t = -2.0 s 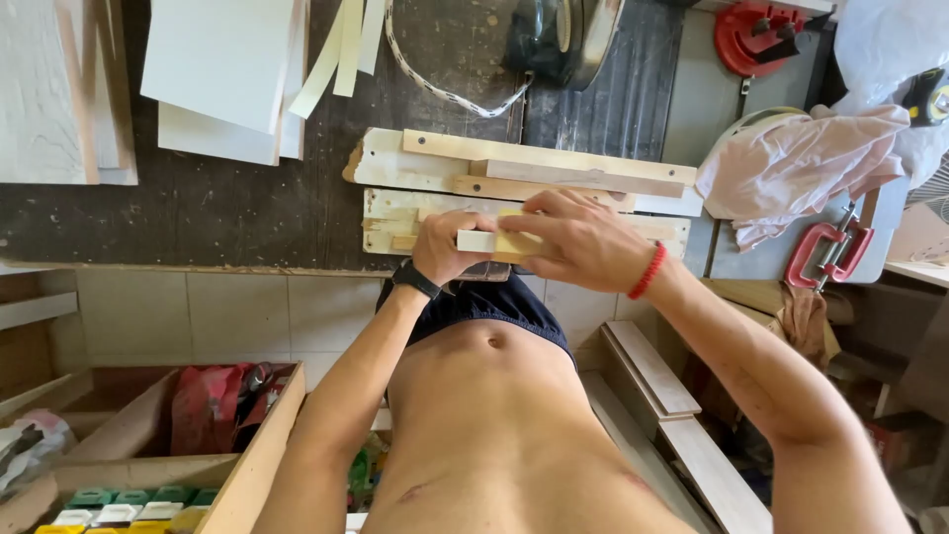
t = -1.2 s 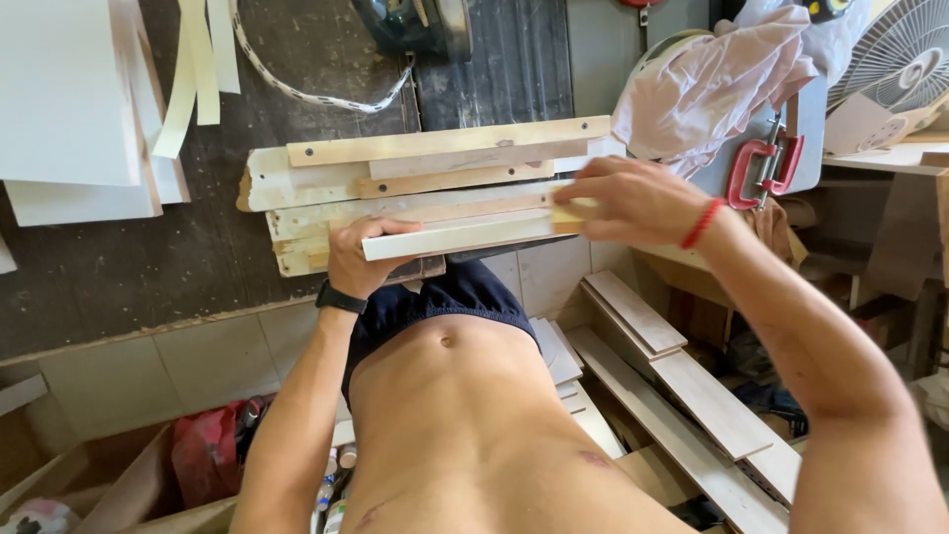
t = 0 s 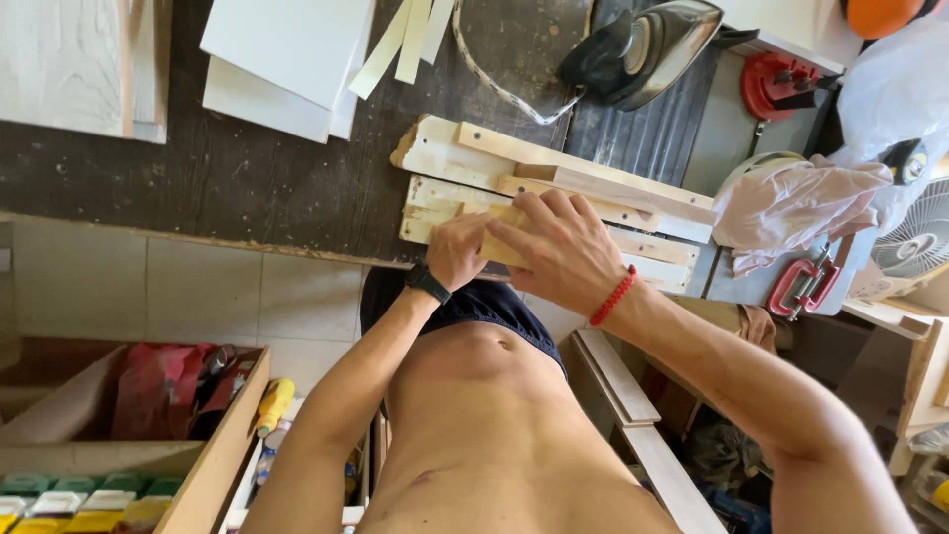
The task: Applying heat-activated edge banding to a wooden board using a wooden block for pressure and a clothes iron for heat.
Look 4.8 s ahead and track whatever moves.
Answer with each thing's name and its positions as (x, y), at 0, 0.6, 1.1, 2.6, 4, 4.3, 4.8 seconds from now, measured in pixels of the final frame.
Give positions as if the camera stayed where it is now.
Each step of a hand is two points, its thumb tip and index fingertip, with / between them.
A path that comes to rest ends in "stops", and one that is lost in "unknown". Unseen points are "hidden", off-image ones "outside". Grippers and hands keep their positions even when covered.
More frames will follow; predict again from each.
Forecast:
small wooden block: (503, 240) (600, 214) (525, 250) (538, 260) (603, 251) (728, 292) (689, 271)
white board with banded edge: hidden (557, 249) hidden (636, 266) (545, 251) (583, 259) (571, 257)
left hand: (501, 231)/(486, 248) (518, 246)/(516, 227) (514, 248)/(512, 229) (510, 243)/(517, 228) (521, 247)/(510, 231) (518, 240)/(510, 227) (517, 237)/(508, 227)
right hand: (518, 261)/(493, 228) (596, 246)/(586, 190) (533, 275)/(515, 244) (545, 280)/(531, 257) (609, 281)/(596, 249) (731, 307)/(721, 280) (674, 296)/(706, 254)

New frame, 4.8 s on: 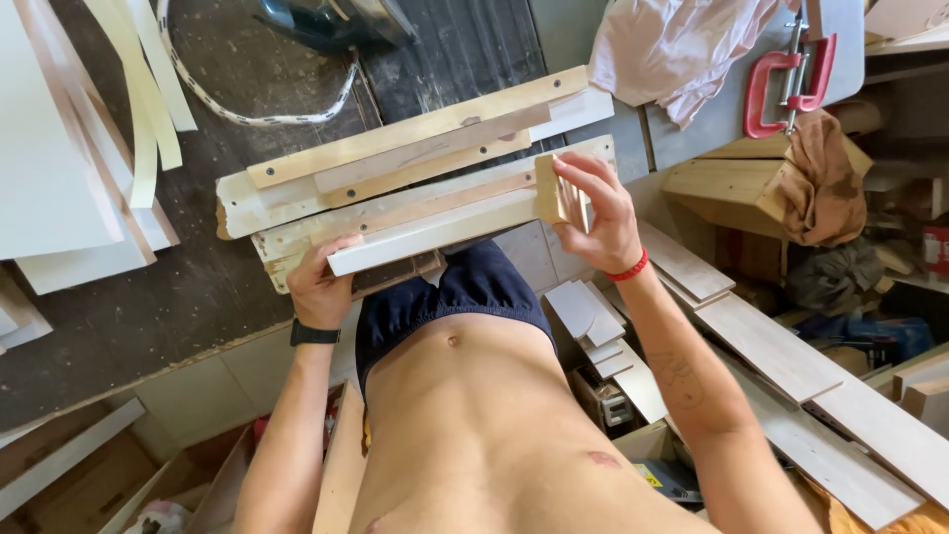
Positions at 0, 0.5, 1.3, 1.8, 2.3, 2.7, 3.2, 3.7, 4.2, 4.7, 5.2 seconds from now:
small wooden block: (550, 190) (530, 204) (364, 256) (569, 181) (325, 276) (387, 240) (306, 291) (359, 281) (333, 296) (506, 247) (558, 201)
white board with banded edge: (437, 234) (434, 235) (368, 255) (457, 231) (498, 217) (488, 217) (475, 224) (479, 223) (459, 228) (445, 233) (441, 234)
right hand: (552, 223)/(556, 163) (549, 228)/(522, 191) (381, 267)/(359, 240) (592, 204)/(562, 162) (359, 291)/(320, 272) (340, 278)/(319, 272) (341, 297)/(309, 290) (389, 288)/(358, 275) (356, 303)/(332, 290) (520, 258)/(504, 240) (553, 235)/(557, 173)

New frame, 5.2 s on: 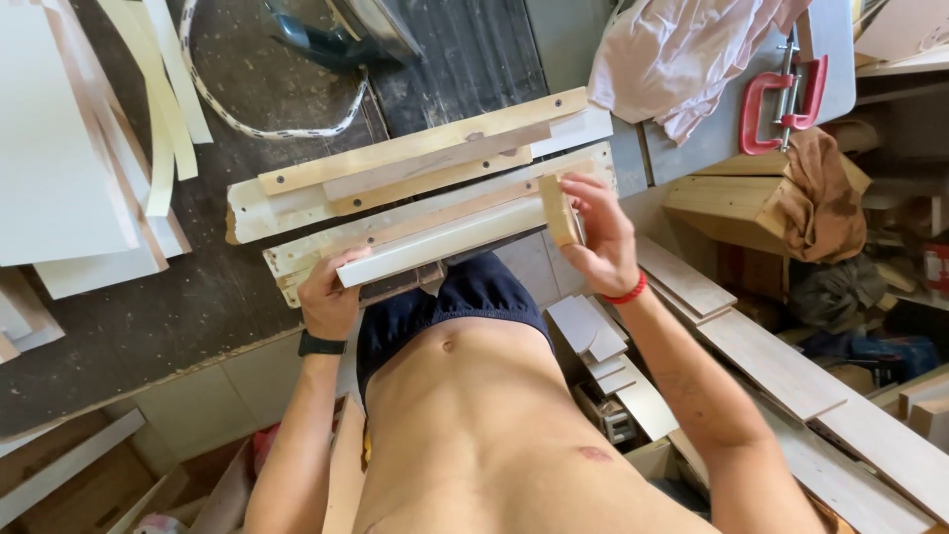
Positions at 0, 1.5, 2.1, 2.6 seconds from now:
small wooden block: (558, 211) (566, 171) stops
white board with banded edge: (445, 243) (432, 253) (430, 255) (455, 253)
left hand: (369, 261)/(362, 254) (403, 272)/(388, 248) (400, 278)/(384, 246) (383, 263)/(375, 238)
right hand: (553, 244)/(557, 184) (423, 290)/(438, 230) (466, 247)/(452, 230) (509, 268)/(498, 239)

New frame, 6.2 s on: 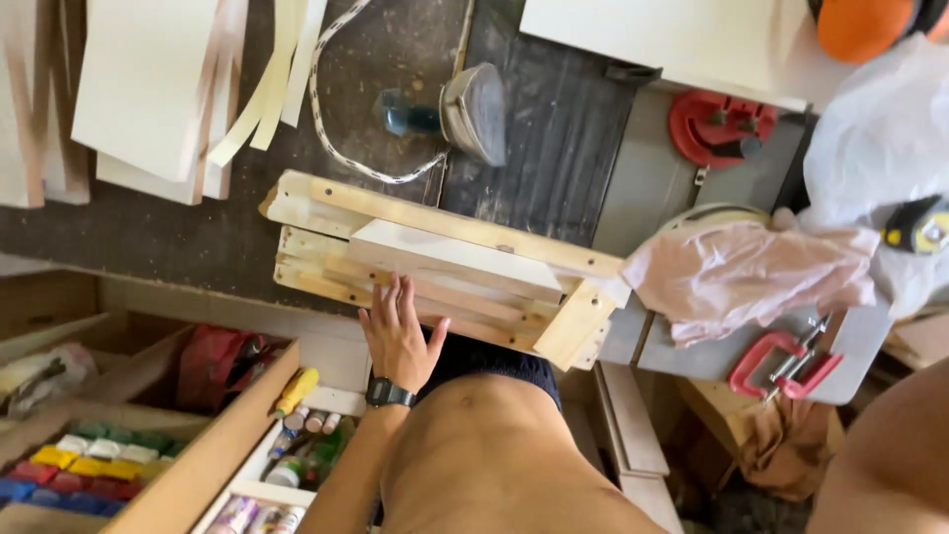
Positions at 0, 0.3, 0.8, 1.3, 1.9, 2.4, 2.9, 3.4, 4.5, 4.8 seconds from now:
white board with bare wood edge: (454, 260) (454, 260) (441, 290) (416, 332) (418, 330) (424, 328) (383, 322) (425, 327) stops
edge banding strip: (280, 71) (280, 71) (280, 71) (280, 71) (280, 71) (280, 71) (280, 71) (280, 71) (280, 71) (259, 54)
left hand: (447, 320)/(407, 277) (398, 312)/(370, 266) (327, 314)/(324, 249) (328, 350)/(316, 290) (333, 335)/(315, 296) (334, 308)/(326, 302) (406, 370)/(441, 347) (398, 379)/(414, 332) (248, 226)/(223, 206) (259, 154)/(250, 132)
right hand: (824, 277)/(814, 276) (632, 341)/(658, 316) (515, 360)/(548, 316) (491, 400)/(514, 359) (486, 395)/(512, 368) (501, 363)/(518, 347) (393, 380)/(399, 341) (442, 392)/(458, 350) (575, 376)/(656, 316) (558, 397)/(611, 357)

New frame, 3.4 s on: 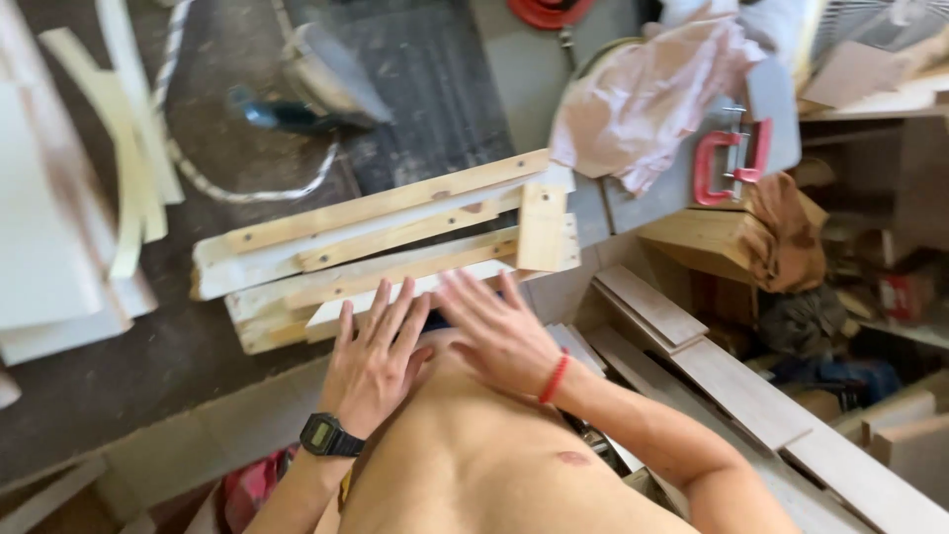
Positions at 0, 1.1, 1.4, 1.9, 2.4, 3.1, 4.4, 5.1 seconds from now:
edge banding strip: (122, 131) (122, 131) (111, 137) (178, 408) (413, 339) (412, 304) stops
left hand: (419, 349)/(406, 294) (195, 298)/(159, 291) (170, 238)/(148, 221) (86, 455)/(72, 435) (313, 338)/(307, 326) (316, 332)/(300, 326) (315, 330)/(294, 319) (318, 331)/(296, 319)
right hand: (466, 338)/(455, 287) (572, 254)/(604, 155) (569, 280)/(590, 217) (546, 312)/(532, 257) (516, 321)/(510, 288) (517, 277)/(536, 246) (515, 275)/(524, 250) (536, 250)/(575, 189)

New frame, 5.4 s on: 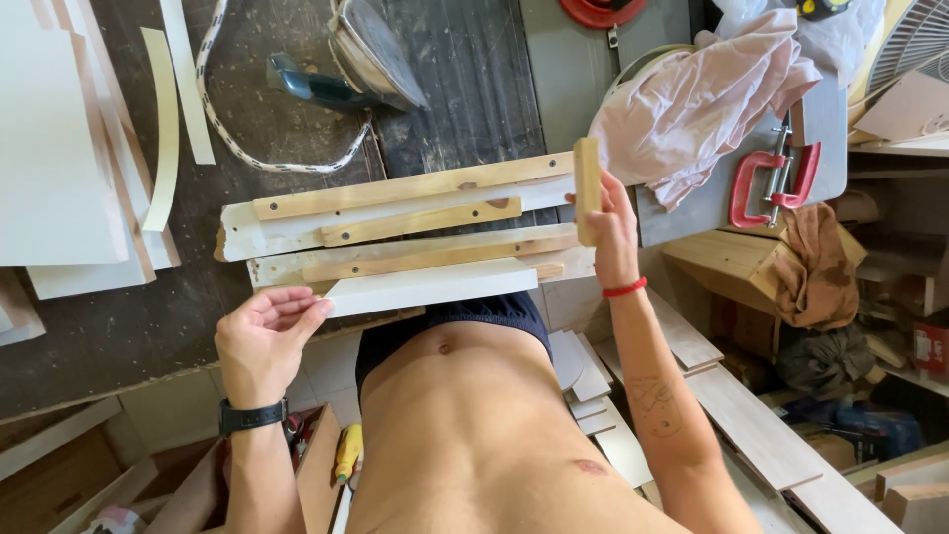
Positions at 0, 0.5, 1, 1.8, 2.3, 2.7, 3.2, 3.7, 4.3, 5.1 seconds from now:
small wooden block: (587, 190) (554, 160) stops
pale pink cloth: (700, 111) (700, 111) (691, 115) (705, 111) (873, 350) (630, 411) (677, 466) (621, 410) (492, 407) (424, 289)
left hand: (329, 307)/(309, 291) (325, 308)/(306, 294) (325, 313)/(305, 298) (257, 334)/(256, 319) (173, 336)/(183, 333) (411, 478)/(415, 467) (654, 481)/(643, 439) (547, 405)/(536, 404) (337, 417)/(320, 426) (222, 242)/(218, 257)
right hand: (588, 215)/(595, 165) (560, 173)/(597, 137) (702, 161)/(727, 162) (778, 166)/(786, 164) (905, 172)/outside (883, 332)/(890, 328) (647, 456)/(635, 439) (706, 397)/(704, 387) (677, 356)/(678, 353) (685, 200)/(686, 195)

